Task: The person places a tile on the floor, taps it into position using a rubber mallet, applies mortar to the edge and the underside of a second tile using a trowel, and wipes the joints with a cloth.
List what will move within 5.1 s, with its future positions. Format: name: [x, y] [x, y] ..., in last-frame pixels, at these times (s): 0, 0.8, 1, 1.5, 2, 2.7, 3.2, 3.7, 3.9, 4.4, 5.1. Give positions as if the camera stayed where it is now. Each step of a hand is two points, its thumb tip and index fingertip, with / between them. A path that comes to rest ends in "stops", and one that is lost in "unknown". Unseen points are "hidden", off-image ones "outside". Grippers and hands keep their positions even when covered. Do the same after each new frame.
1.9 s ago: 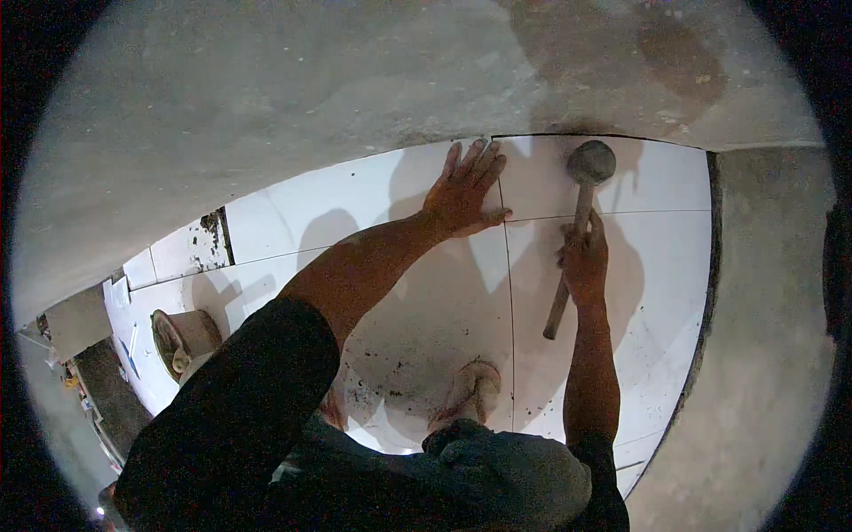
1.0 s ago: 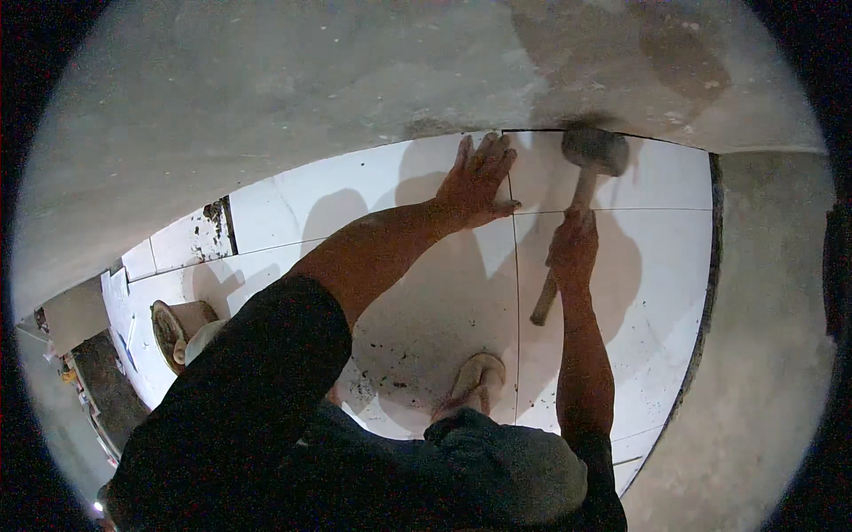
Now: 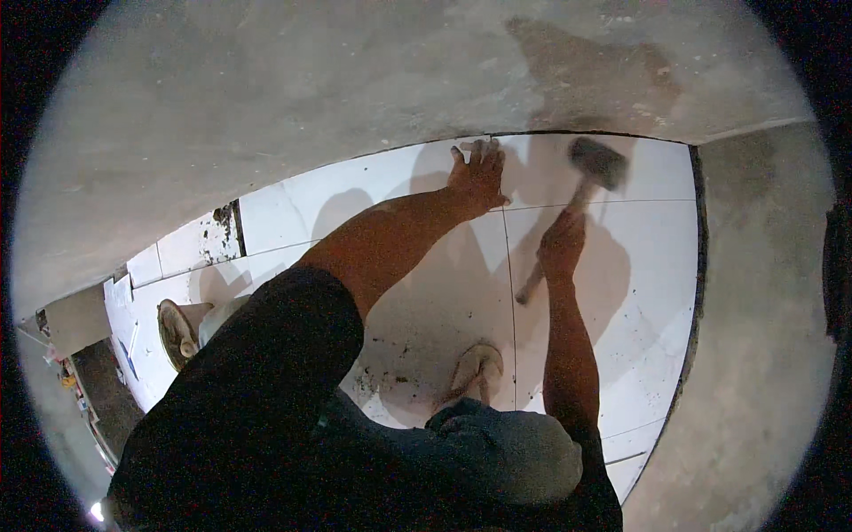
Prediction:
rubber mallet with wooden handle: [583, 194] [583, 196] [583, 196] [583, 197] [580, 211] [590, 199] [608, 200] [651, 205] [652, 193] [681, 186] [689, 188]
left hand: [507, 202]/[499, 152] [504, 183]/[497, 144] [506, 202]/[499, 165] [496, 261]/[505, 223] [505, 247]/[513, 210] [508, 242]/[516, 207] [511, 190]/[511, 149] [518, 181]/[512, 140] [541, 191]/[544, 150] [562, 201]/[580, 157] [560, 204]/[577, 159]
right hand: [566, 205]/[565, 210] [565, 209]/[558, 219] [570, 208]/[558, 220] [572, 205]/[559, 218] [563, 227]/[556, 223] [566, 229]/[569, 230] [589, 219]/[580, 233] [615, 221]/[614, 216] [616, 212]/[624, 205] [655, 189]/[650, 203] [661, 191]/[654, 204]

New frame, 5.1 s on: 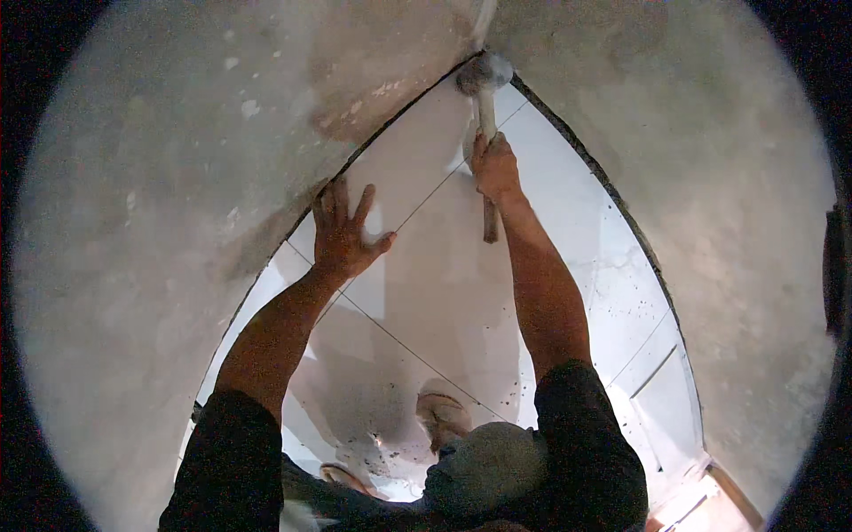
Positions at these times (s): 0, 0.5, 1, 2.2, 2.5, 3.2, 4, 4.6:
rubber mallet with wooden handle: [486, 114] [429, 276] [330, 395] [365, 448] [361, 455] [363, 465] stops
left hand: [391, 235]/[370, 185] [389, 340]/[364, 309] [377, 413]/[341, 396] [420, 469]/[414, 459] [415, 465]/[415, 457] [329, 235]/[310, 217] [331, 243]/[308, 223] [375, 313]/[338, 291]
right hand: [478, 131]/[486, 145] [431, 313]/[435, 308] [432, 180]/[442, 160] [353, 279]/[345, 254] [305, 306]/[295, 286] [448, 221]/[451, 214] [445, 209]/[446, 204] [504, 109]/[509, 111]

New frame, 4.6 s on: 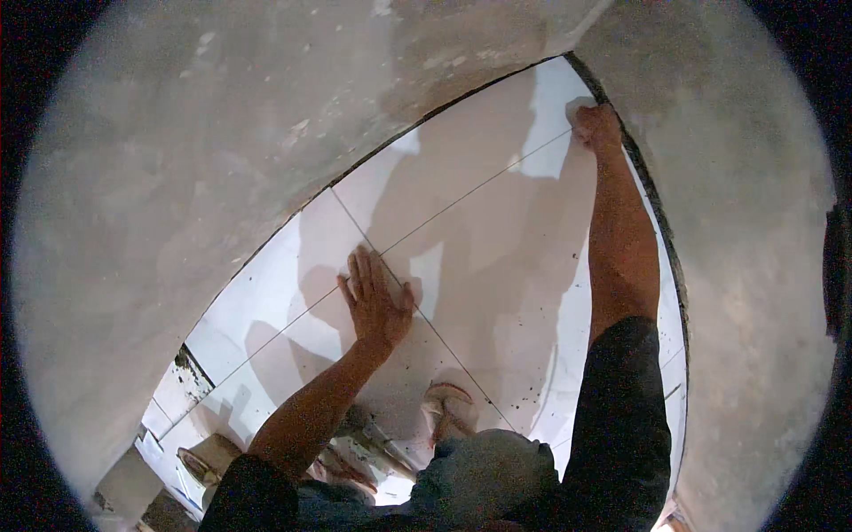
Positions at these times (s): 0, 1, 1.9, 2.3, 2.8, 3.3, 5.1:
left hand: [407, 286]/[375, 254] [396, 254]/[398, 250] [391, 241]/[400, 256] [382, 265]/[390, 271] [394, 262]/[392, 271] [367, 250]/[374, 244] [365, 195]/[358, 177]
right hand: [576, 117]/[579, 120] [603, 95]/[600, 95] [624, 104]/[610, 95] [587, 99]/[581, 101] [591, 109]/[589, 111] [589, 112]/[581, 114] [567, 126]/[565, 132]

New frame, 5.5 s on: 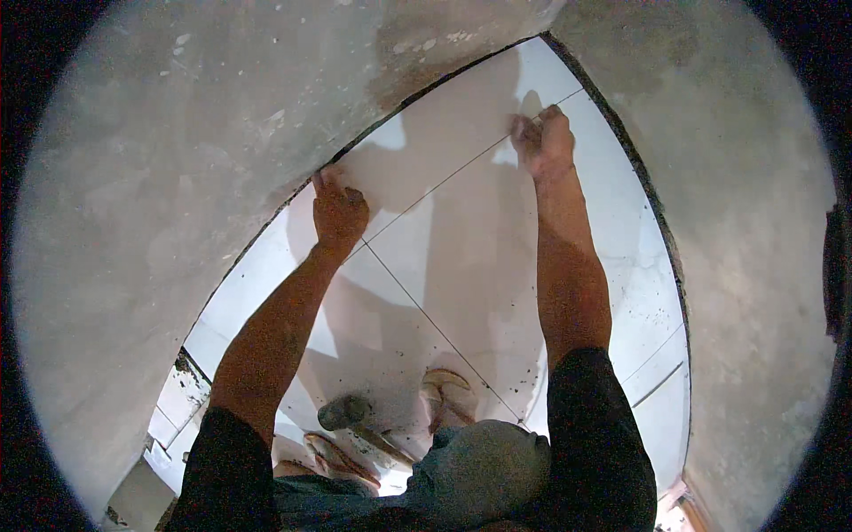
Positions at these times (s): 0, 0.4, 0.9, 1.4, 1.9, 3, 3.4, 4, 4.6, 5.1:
metal putty scraper: hidden hidden hidden hidden outside [495, 303] [607, 148] [448, 208] [406, 217] [383, 233]
left hand: [348, 193]/[339, 174] [369, 273]/[359, 248] [212, 438]/[205, 420] [281, 518]/[282, 514] outside [484, 351]/[478, 309] [403, 294]/[400, 274] [366, 274]/[366, 265] [359, 319]/[359, 306] [354, 303]/[357, 290]
right hand: [528, 104]/[522, 106] [504, 163]/[514, 142] [376, 244]/[380, 240] [356, 401]/[359, 390] [336, 462]/[332, 447] [502, 298]/[490, 293] [603, 141]/[594, 140] [487, 208]/[473, 188] [450, 195]/[432, 191] [425, 214]/[418, 209]

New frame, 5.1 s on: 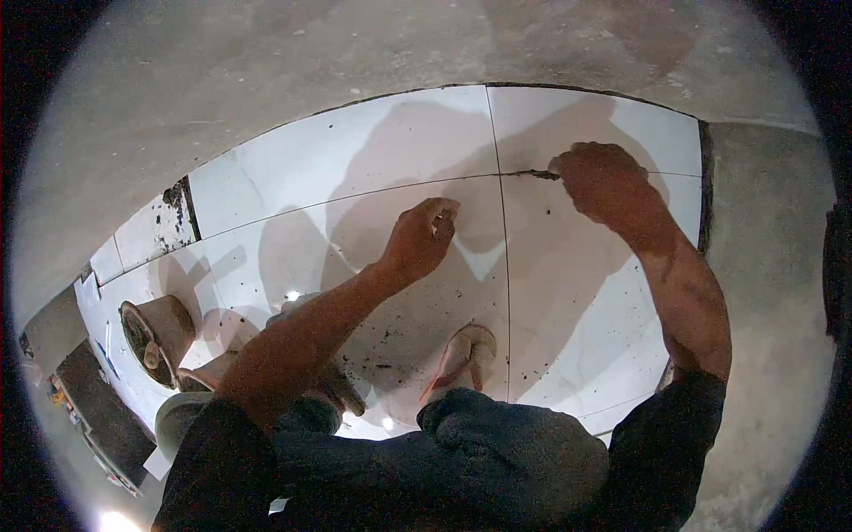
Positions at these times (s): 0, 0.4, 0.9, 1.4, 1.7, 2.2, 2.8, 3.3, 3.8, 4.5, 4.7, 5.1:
long white cut tile: [603, 132] [603, 132] [600, 131] [603, 132] [613, 135] [610, 131] [615, 178] [585, 225] [544, 172] [543, 184] [540, 189] [536, 184]
metal putty scraper: [555, 176] [559, 183] [566, 195] [556, 209] [419, 293] [408, 288] stops
left hand: [446, 217]/[452, 206] [446, 227]/[452, 217] [474, 205]/[474, 195] [499, 142]/[502, 156] [506, 135]/[501, 152] [506, 139]/[499, 149] [450, 220]/[442, 209] [457, 240]/[439, 220] [426, 199]/[416, 218] [417, 240]/[416, 223] [419, 240]/[416, 221] [424, 229]/[396, 226]
right hand: [580, 184]/[572, 175] [556, 191]/[553, 177] [559, 205]/[553, 166] [553, 224]/[547, 187] [418, 309]/[417, 272] [661, 167]/[679, 143] [670, 224]/[688, 187] [658, 256]/[666, 224] [603, 160]/[606, 148] [591, 160]/[596, 152] [595, 166]/[599, 146] [599, 171]/[602, 147]

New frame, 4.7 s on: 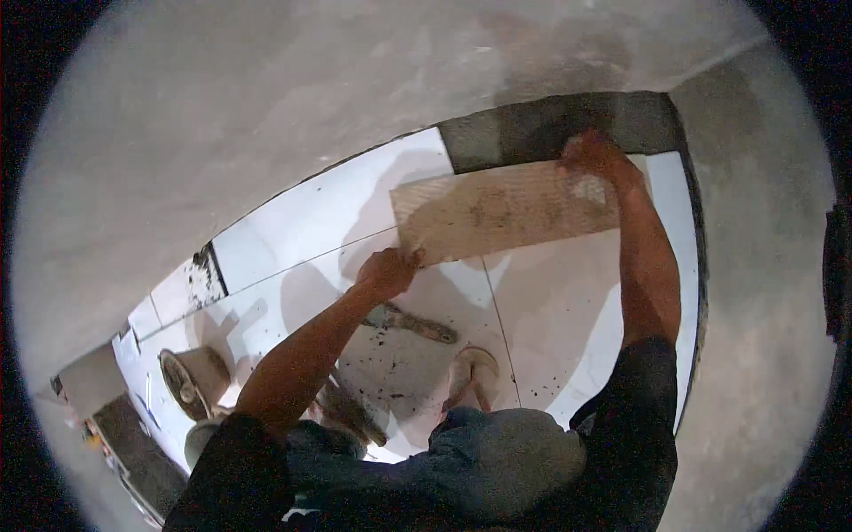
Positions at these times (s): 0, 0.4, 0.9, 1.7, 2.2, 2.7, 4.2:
long white cut tile: [513, 209] [507, 205] [407, 278] stops
bucket of wet gray mortar: [194, 380] [194, 380] [194, 380] [194, 380] [194, 383] [210, 368] [224, 377]
trowel with wooden handle: [186, 392] [186, 392] [186, 392] [186, 399] [159, 388] [155, 389] [228, 400]
left hand: [414, 277]/[411, 261] [408, 266]/[388, 267] [176, 435]/[173, 427] [255, 469]/[276, 473] [175, 395]/[188, 381] [179, 378]/[197, 363] [205, 402]/[224, 397]
right hand: [564, 172]/[567, 152] [567, 176]/[565, 152] [430, 266]/[425, 251] [193, 392]/[192, 374] [165, 371]/[156, 362] [150, 370]/[153, 367] [244, 406]/[242, 384]

